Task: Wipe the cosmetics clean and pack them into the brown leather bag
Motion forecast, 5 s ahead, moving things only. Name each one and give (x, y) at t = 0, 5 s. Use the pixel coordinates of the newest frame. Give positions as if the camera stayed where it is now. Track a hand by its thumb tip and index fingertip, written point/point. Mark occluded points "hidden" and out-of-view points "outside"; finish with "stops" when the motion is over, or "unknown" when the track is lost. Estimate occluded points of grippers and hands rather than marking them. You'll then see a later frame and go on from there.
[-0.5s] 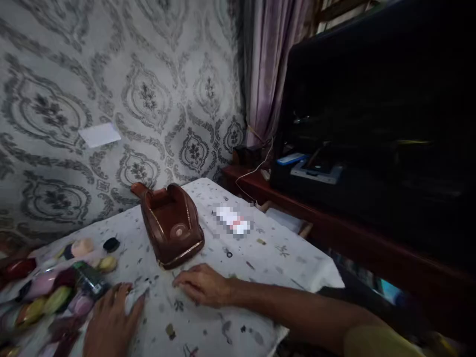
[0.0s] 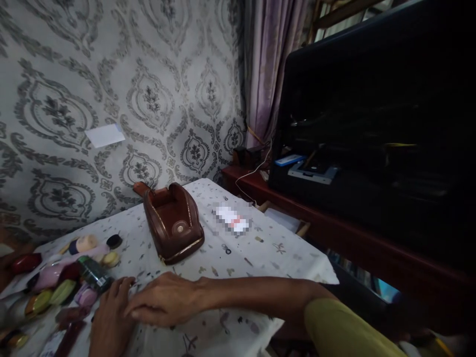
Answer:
right hand: (132, 321)/(124, 314) (130, 312)/(139, 295)

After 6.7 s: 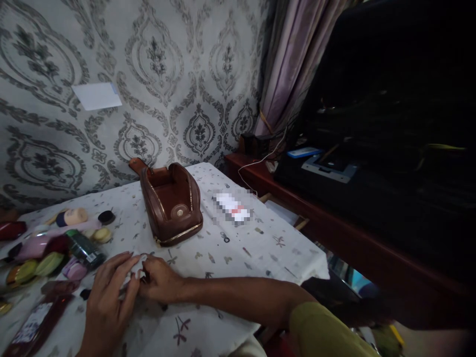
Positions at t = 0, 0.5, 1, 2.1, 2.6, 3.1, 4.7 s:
white wet wipe: (135, 270) (132, 270) (114, 271) (113, 268) (115, 276) (103, 270) hidden
gold and black square compact: (142, 275) (141, 271) (134, 268) hidden hidden (129, 265) (138, 259)
left hand: (133, 274)/(141, 257) (131, 272)/(136, 257) (118, 268)/(122, 254) (117, 263)/(115, 257) (118, 260)/(116, 252) (112, 259)/(112, 252) unknown
right hand: (134, 286)/(141, 280) (129, 288)/(141, 279) (120, 288)/(136, 276) unknown

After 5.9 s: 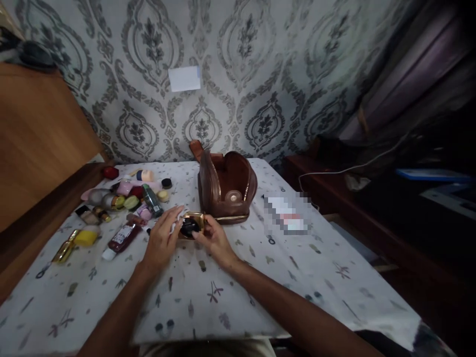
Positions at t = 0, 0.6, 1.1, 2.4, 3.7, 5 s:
white wet wipe: (178, 220) (172, 221) (171, 218) (185, 229) (191, 231) (201, 235)
gold and black square compact: (191, 225) (192, 221) (189, 228) (195, 214) (196, 215) (199, 218)
left hand: (180, 221)/(185, 208) (180, 217)/(180, 214) (175, 215)/(178, 207) (179, 251)/(186, 226) (179, 255)/(192, 231) (186, 264)/(205, 241)
right hand: (192, 233)/(194, 222) (199, 222)/(202, 218) (196, 225)/(192, 221) (206, 215)/(203, 214) (200, 221)/(202, 218) (202, 224)/(197, 223)

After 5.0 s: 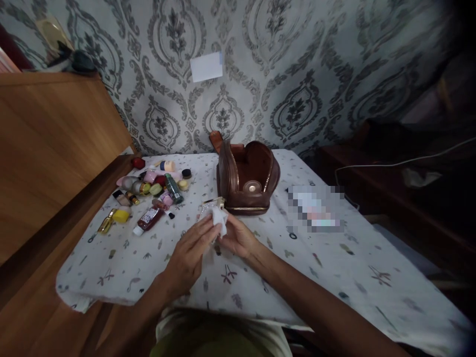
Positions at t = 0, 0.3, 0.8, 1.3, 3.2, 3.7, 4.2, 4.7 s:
white wet wipe: (216, 219) (195, 218) (199, 245) hidden (203, 226) (203, 226) (203, 220) (184, 213)
gold and black square compact: (216, 205) (212, 213) (215, 215) (199, 218) hidden hidden hidden (249, 161)
left hand: (202, 243)/(220, 224) (191, 234)/(196, 213) (197, 233)/(199, 221) unknown
right hand: (219, 210)/(214, 210) (223, 207)/(215, 204) (204, 227)/(221, 192) (210, 220)/(207, 207) (243, 165)/(246, 160) (246, 169)/(247, 163) (245, 155)/(244, 157) (200, 183)/(195, 182)

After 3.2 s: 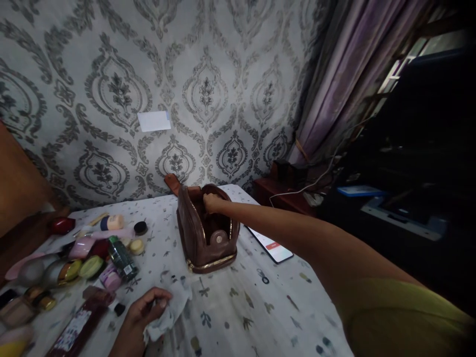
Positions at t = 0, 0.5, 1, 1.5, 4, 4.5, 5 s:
white wet wipe: (168, 313) (168, 313) (167, 306) (137, 305) (120, 294) (126, 303) (159, 301)
red jar with metallic lid: (61, 226) (61, 226) (61, 226) (61, 226) (138, 252) (167, 288) (169, 286)
left hand: (166, 296)/(168, 300) (167, 298)/(169, 301) (165, 297)/(167, 298) (133, 283)/(137, 294) (142, 265)/(144, 263) (132, 265)/(134, 261) (161, 296)/(164, 279)
right hand: (202, 209)/(204, 203) (206, 213)/(206, 206) (203, 201)/(202, 202) (158, 260)/(151, 255) (167, 272)/(158, 270) (176, 271)/(160, 284) (174, 273)/(164, 282)

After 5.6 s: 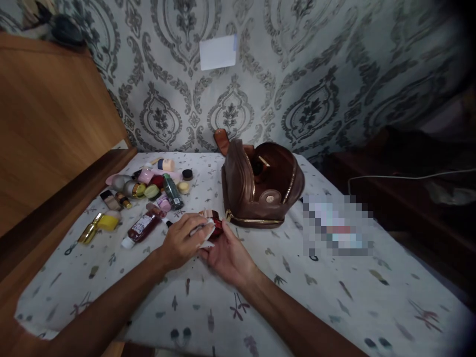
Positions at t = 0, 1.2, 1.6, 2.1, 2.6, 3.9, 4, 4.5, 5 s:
white wet wipe: (205, 233) (200, 237) (202, 239) (190, 237) (207, 236) (203, 242) (202, 241) (211, 241) (203, 239)
red jar with metallic lid: (213, 224) (212, 220) (213, 222) (204, 238) (216, 241) (215, 223) (213, 223) (221, 231) (215, 226)
left hand: (207, 234)/(215, 227) (198, 233)/(215, 226) (205, 233)/(215, 221) (186, 219)/(191, 211) (215, 248)/(218, 221) (200, 236)/(219, 230) (202, 236)/(217, 225) (210, 248)/(226, 229) (201, 234)/(217, 228)
right hand: (219, 215)/(206, 216) (219, 218)/(209, 218) (221, 219)/(213, 218) (210, 230)/(203, 221) (216, 228)/(208, 223) (224, 216)/(215, 214) (224, 218)/(216, 214) (221, 221)/(216, 221) (224, 217)/(214, 217)

